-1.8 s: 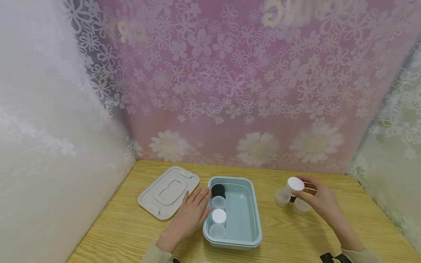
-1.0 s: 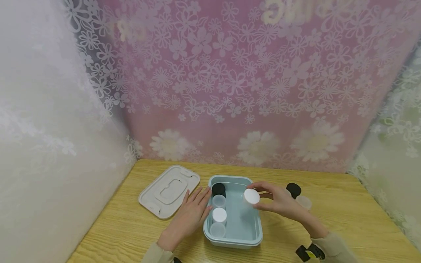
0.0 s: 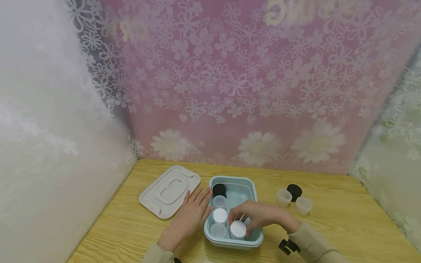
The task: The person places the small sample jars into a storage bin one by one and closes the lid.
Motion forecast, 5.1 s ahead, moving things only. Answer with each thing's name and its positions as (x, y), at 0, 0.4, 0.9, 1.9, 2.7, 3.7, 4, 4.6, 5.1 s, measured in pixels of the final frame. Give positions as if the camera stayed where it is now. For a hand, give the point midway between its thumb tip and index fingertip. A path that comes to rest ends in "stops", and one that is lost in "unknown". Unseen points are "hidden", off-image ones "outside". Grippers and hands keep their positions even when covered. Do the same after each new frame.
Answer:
small clear jar: (303, 205) (303, 205) (303, 205) (303, 205) (303, 205) (301, 196) (292, 191) (267, 188) (250, 193)
right hand: (242, 230) (242, 234) (239, 217) (284, 182) (308, 193) (304, 193) (294, 189) (271, 186) (254, 192)

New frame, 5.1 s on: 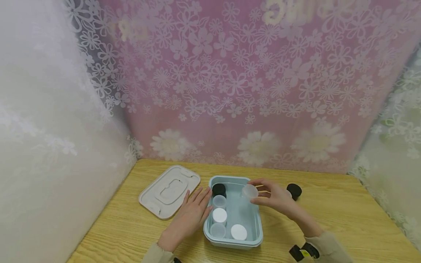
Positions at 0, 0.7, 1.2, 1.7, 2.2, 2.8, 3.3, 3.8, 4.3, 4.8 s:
small clear jar: (249, 193) (239, 208) (239, 215) stops
small clear jar: (283, 196) (283, 196) (283, 196) (283, 196) (283, 196) (283, 196) (283, 196) (283, 196) (280, 195) (277, 190)
right hand: (253, 191) (242, 207) (242, 216) (240, 207) (250, 185) (283, 178) (295, 188) (291, 193) (283, 192) (280, 188)

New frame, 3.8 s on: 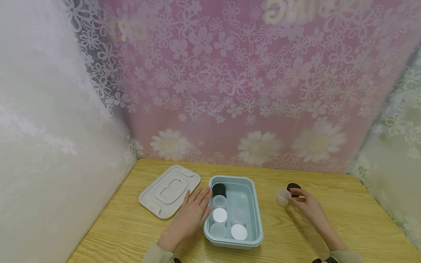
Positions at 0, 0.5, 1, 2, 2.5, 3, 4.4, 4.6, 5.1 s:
small clear jar: (283, 197) (280, 195) (277, 190) (254, 179) (241, 190) (239, 199) stops
right hand: (292, 193) (284, 192) (280, 187) (258, 177) (245, 188) (241, 198) (259, 175) (269, 173) (294, 174)

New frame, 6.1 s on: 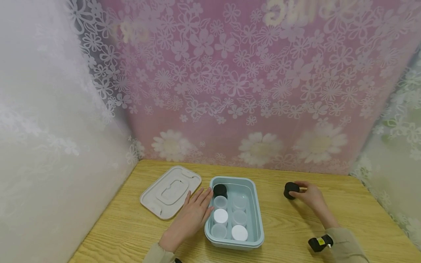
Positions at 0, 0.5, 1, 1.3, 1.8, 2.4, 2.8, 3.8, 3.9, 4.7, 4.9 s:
small black jar: (291, 190) (280, 180) (261, 175) (250, 179) (243, 186) (240, 189) (238, 190) (239, 192) stops
right hand: (295, 186) (284, 177) (267, 173) (255, 175) (246, 185) (244, 188) (243, 189) (246, 193) (247, 195) (246, 188) (245, 183)

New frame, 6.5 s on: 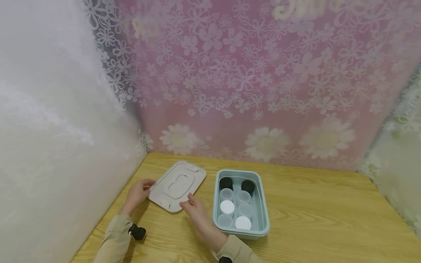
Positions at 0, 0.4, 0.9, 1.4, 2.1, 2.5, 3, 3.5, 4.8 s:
white plastic bin lid: (178, 186) (174, 193) (169, 189) (179, 178) (219, 168) (229, 167) (237, 165) (240, 160) hidden
left hand: (157, 186) (156, 187) (151, 183) (160, 173) (198, 168) (208, 170) (215, 169) (216, 168) unknown
right hand: (190, 196) (189, 199) (187, 194) (199, 182) (249, 176) (261, 170) (265, 169) (269, 167) unknown

